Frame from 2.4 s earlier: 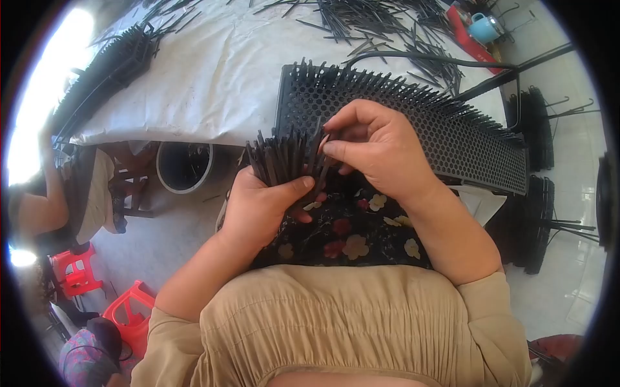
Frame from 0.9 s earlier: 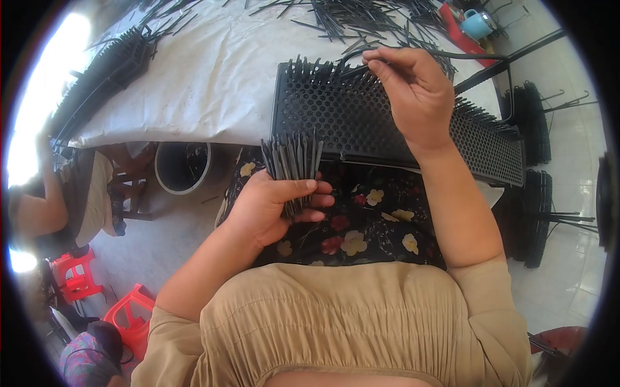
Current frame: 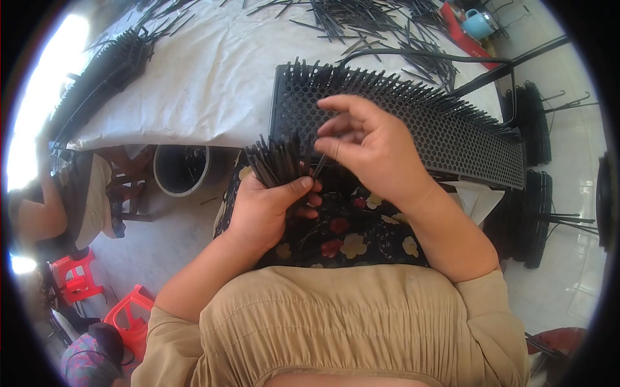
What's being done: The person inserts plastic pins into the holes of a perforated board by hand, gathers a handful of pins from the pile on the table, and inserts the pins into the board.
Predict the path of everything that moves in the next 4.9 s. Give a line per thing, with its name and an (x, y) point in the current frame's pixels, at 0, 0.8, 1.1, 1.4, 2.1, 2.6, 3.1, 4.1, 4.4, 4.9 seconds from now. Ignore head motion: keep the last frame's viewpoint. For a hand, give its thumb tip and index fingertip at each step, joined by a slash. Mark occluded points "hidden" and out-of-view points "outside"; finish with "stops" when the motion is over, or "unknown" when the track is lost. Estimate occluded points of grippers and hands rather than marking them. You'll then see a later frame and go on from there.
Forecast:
bundle of black plastic pins: (281, 164) (292, 170) (291, 165) (291, 162) (295, 157) (297, 160) (296, 164) (300, 174) (300, 171) (299, 169)
left hand: (306, 179)/(307, 169) (302, 185)/(322, 169) (310, 177)/(315, 169) (316, 181)/(320, 166) (319, 174)/(322, 159) (322, 173)/(325, 157) (323, 179)/(328, 163) (314, 181)/(329, 171) (315, 180)/(328, 172) (315, 178)/(324, 174)
right hand: (323, 139)/(327, 107) (380, 73)/(379, 62) (358, 71)/(357, 58) (327, 146)/(326, 117) (333, 150)/(334, 123) (341, 147)/(341, 134) (336, 160)/(337, 143) (413, 73)/(419, 69) (411, 71)/(415, 67) (382, 67)/(383, 57)

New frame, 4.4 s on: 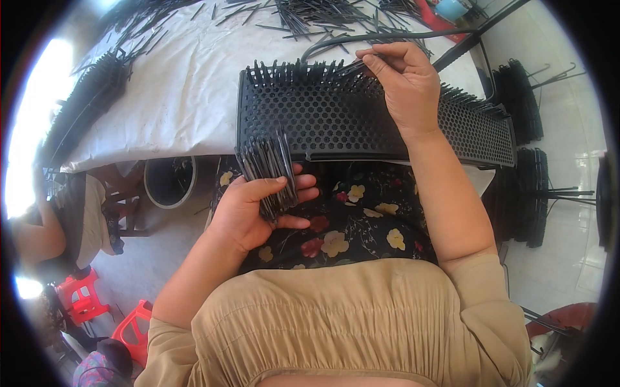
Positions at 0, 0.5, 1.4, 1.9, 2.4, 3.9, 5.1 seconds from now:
right hand: (368, 56)/(372, 51) (335, 56)/(336, 46) (326, 67)/(317, 45) (301, 138)/(294, 119) (303, 146)/(301, 121) (360, 68)/(358, 56) (387, 75)/(388, 64)

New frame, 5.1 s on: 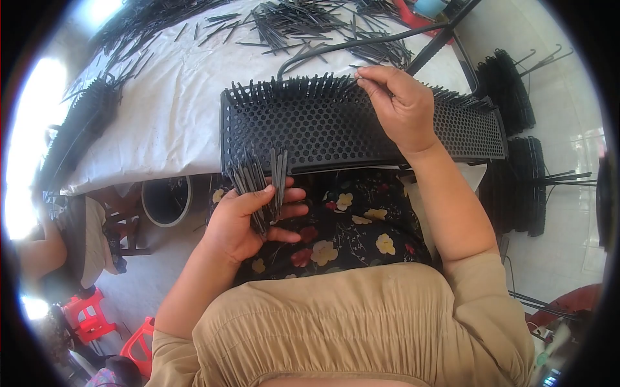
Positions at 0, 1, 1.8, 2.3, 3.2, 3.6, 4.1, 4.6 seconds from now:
bundle of black plastic pins: (259, 184) (271, 175) (264, 182) (263, 177) (263, 179) (260, 178) (243, 182) (243, 186)
left hand: (272, 187)/(289, 182) (295, 192)/(300, 184) (280, 186)/(288, 183) (291, 187)/(298, 182) (278, 181)/(289, 184) (286, 181)/(295, 176) (269, 181)/(279, 175) (267, 184)/(279, 178)
right hand: (361, 82)/(361, 72) (304, 162)/(301, 145) (351, 81)/(347, 71) (320, 122)/(320, 111) (331, 80)/(329, 71) (287, 172)/(275, 137) (278, 170)/(273, 132) (275, 163)/(274, 147)

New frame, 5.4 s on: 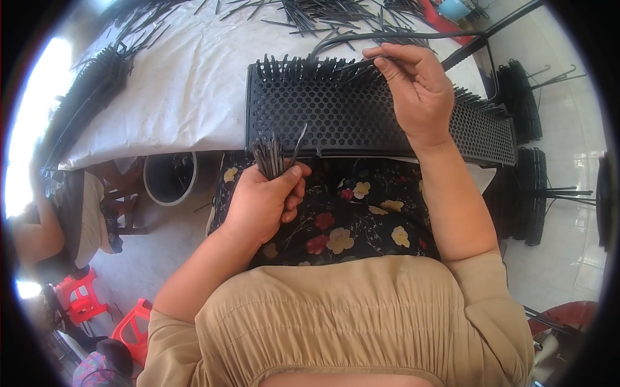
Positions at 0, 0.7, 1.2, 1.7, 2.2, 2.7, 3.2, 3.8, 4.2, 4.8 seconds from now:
right hand: (380, 60)/(383, 49) (368, 66)/(369, 57) (349, 60)/(347, 45) (342, 62)/(338, 50) (326, 115)/(324, 88) (334, 59)/(342, 37) (320, 93)/(322, 79) (340, 58)/(341, 47) (331, 63)/(329, 52) (304, 60)/(301, 48)

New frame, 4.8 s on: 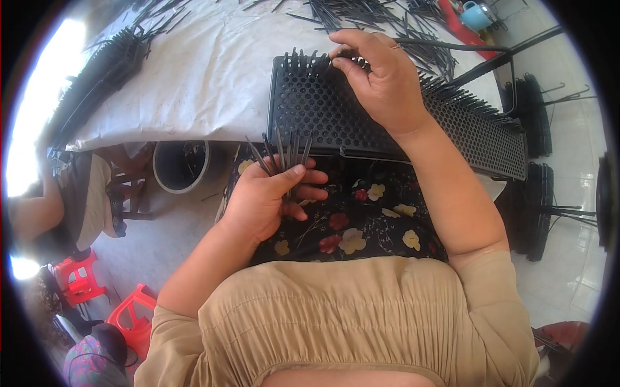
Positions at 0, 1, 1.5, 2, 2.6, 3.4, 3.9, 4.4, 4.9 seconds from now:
bundle of black plastic pins: (284, 158) (281, 158) (278, 156) (282, 153) (281, 152) (282, 146) (274, 146) stops
left hand: (302, 165)/(311, 163) (304, 163)/(314, 158) (303, 178)/(304, 173) (294, 173)/(302, 170) (292, 172)/(300, 170) (286, 158)/(304, 159) (282, 158)/(299, 160) stops
right hand: (338, 59)/(335, 46) (312, 115)/(307, 104) (333, 70)/(331, 58) (338, 72)/(331, 60) (320, 75)/(312, 65) (290, 124)/(286, 102) (310, 50)/(315, 33) (307, 51)/(309, 34) (289, 54)/(285, 41)

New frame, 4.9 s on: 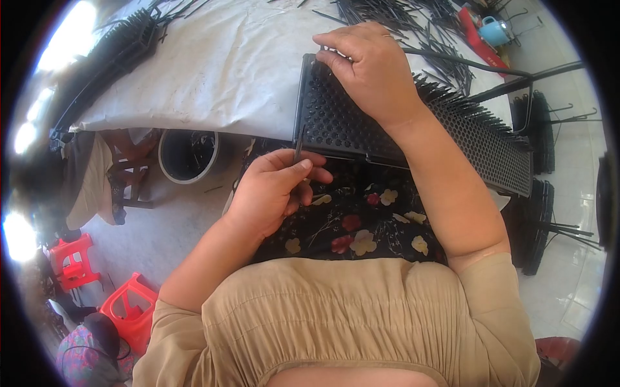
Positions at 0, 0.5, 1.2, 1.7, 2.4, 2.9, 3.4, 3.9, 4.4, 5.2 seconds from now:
bundle of black plastic pins: (298, 145) (298, 144) (294, 138) (295, 137) (323, 68) hidden hidden hidden hidden hidden
black perforated board with hook: (419, 124) (419, 124) (419, 124) (419, 124) (419, 124) (436, 131) (426, 153) (445, 151) (423, 147) (406, 161)
small pile of black plastic pins: (447, 58) (447, 58) (447, 58) (447, 58) (447, 58) (447, 58) (447, 58) (460, 79) (350, 16) (335, 25)
left hand: (307, 161)/(319, 162) (307, 161)/(319, 161) (298, 152)/(318, 152) (300, 152)/(319, 152) (299, 152)/(297, 143) (261, 129)/(262, 121) (418, 24)/(429, 7) (456, 88)/(474, 86) (376, 20)/(388, 4) outside
right hand: (324, 53)/(322, 39) (328, 44)/(325, 31) (348, 75)/(349, 64) (317, 98)/(314, 83) (332, 54)/(343, 45) (407, 136)/(412, 116) (510, 157)/(519, 151) (499, 155)/(510, 145) (504, 155)/(517, 145) (503, 158)/(509, 148)

